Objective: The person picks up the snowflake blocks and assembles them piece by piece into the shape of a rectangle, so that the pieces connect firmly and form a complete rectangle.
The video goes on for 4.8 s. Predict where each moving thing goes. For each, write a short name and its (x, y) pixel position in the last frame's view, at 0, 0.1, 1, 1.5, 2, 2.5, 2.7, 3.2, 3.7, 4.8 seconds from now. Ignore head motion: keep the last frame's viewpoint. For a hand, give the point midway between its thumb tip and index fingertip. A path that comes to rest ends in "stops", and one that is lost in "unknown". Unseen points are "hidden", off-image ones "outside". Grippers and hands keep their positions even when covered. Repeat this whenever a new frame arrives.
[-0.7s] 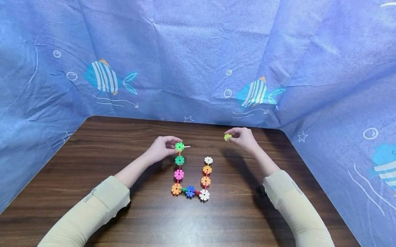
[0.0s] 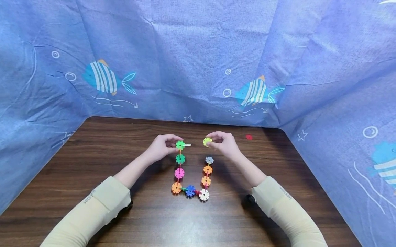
multicolored snowflake block frame: (192, 172) (192, 172) (193, 172) (195, 175) (196, 176) (200, 176) (198, 176) (195, 175) stops
yellow-green snowflake block: (207, 142) (205, 143) (196, 146) (196, 148) (197, 150) (200, 148) (198, 149) (195, 148) stops
left hand: (180, 146) (180, 146) (183, 145) (185, 146) (189, 147) (194, 148) (196, 149) (192, 149) stops
right hand: (207, 141) (204, 142) (194, 145) (193, 147) (196, 148) (199, 147) (198, 147) (211, 142) (237, 132) (251, 137)

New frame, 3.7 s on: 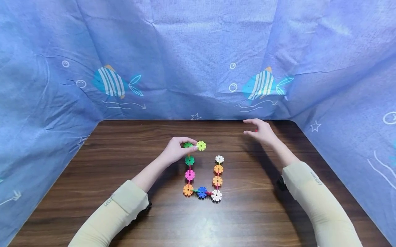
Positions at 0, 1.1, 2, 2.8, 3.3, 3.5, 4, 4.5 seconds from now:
red snowflake block: hidden (259, 131) (258, 138) (242, 130) (230, 133) (224, 136) (213, 144) (212, 145)
right hand: (245, 128) (261, 131) (259, 139) (242, 130) (230, 130) (224, 133) (213, 141) (210, 142)

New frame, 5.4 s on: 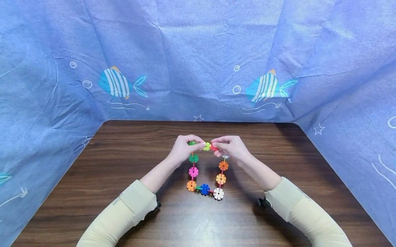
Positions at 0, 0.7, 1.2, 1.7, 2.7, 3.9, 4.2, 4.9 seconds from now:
multicolored snowflake block frame: (207, 169) (206, 167) (206, 166) (206, 166) (208, 163) (206, 162) (206, 162) (204, 152)
yellow-green snowflake block: (207, 146) (207, 146) (205, 145) (205, 145) (205, 142) (207, 145) (207, 145) (202, 138)
red snowflake block: (214, 148) (214, 147) (212, 145) (213, 145) (213, 142) (213, 145) (214, 145) (209, 138)
left hand: (205, 145) (205, 144) (203, 143) (203, 143) (204, 140) (208, 142) (209, 142) (204, 136)
right hand: (212, 144) (213, 143) (224, 143) (221, 148) (222, 142) (220, 144) (220, 144) (225, 150)

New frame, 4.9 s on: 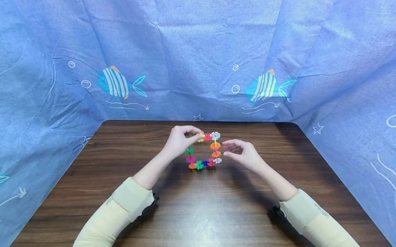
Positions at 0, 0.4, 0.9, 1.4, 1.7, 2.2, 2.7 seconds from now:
multicolored snowflake block frame: (204, 151) (204, 145) (203, 141) (204, 146) (206, 150) (207, 155) (206, 158)
yellow-green snowflake block: (201, 137) (198, 130) (189, 129) (187, 138) (188, 146) (189, 154) (188, 158)
red snowflake block: (208, 137) (204, 129) (194, 125) (188, 133) (188, 140) (189, 149) (188, 153)
left hand: (203, 135) (199, 128) (189, 126) (185, 136) (186, 144) (187, 154) (186, 158)
right hand: (224, 149) (224, 154) (228, 148) (231, 138) (230, 138) (227, 142) (224, 148)

